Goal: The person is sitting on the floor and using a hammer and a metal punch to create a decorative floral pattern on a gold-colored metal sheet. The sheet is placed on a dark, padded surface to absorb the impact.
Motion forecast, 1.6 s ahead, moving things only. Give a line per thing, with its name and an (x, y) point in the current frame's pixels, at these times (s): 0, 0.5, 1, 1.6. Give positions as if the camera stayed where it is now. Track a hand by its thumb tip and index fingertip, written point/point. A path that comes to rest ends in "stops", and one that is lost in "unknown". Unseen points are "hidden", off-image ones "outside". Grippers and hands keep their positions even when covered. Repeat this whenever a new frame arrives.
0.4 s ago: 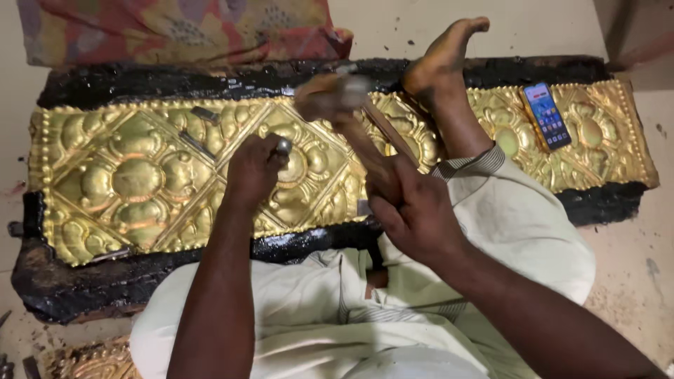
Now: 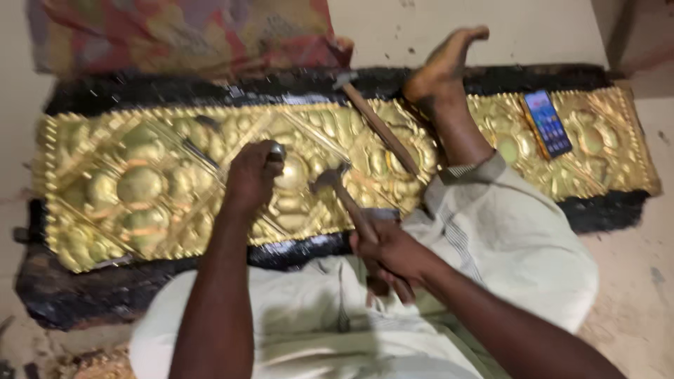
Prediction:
ball-peen hammer with dark wooden handle: (356, 218) (338, 245) stops
short metal punch: (276, 153) (263, 151) (246, 135) (165, 140)
left hand: (280, 166)/(277, 151) (273, 159)/(263, 152) (255, 142)/(248, 133) (176, 139)/(183, 145)
right hand: (357, 247)/(357, 241) (353, 279)/(354, 268) (433, 226)/(430, 211) (542, 147)/(594, 111)

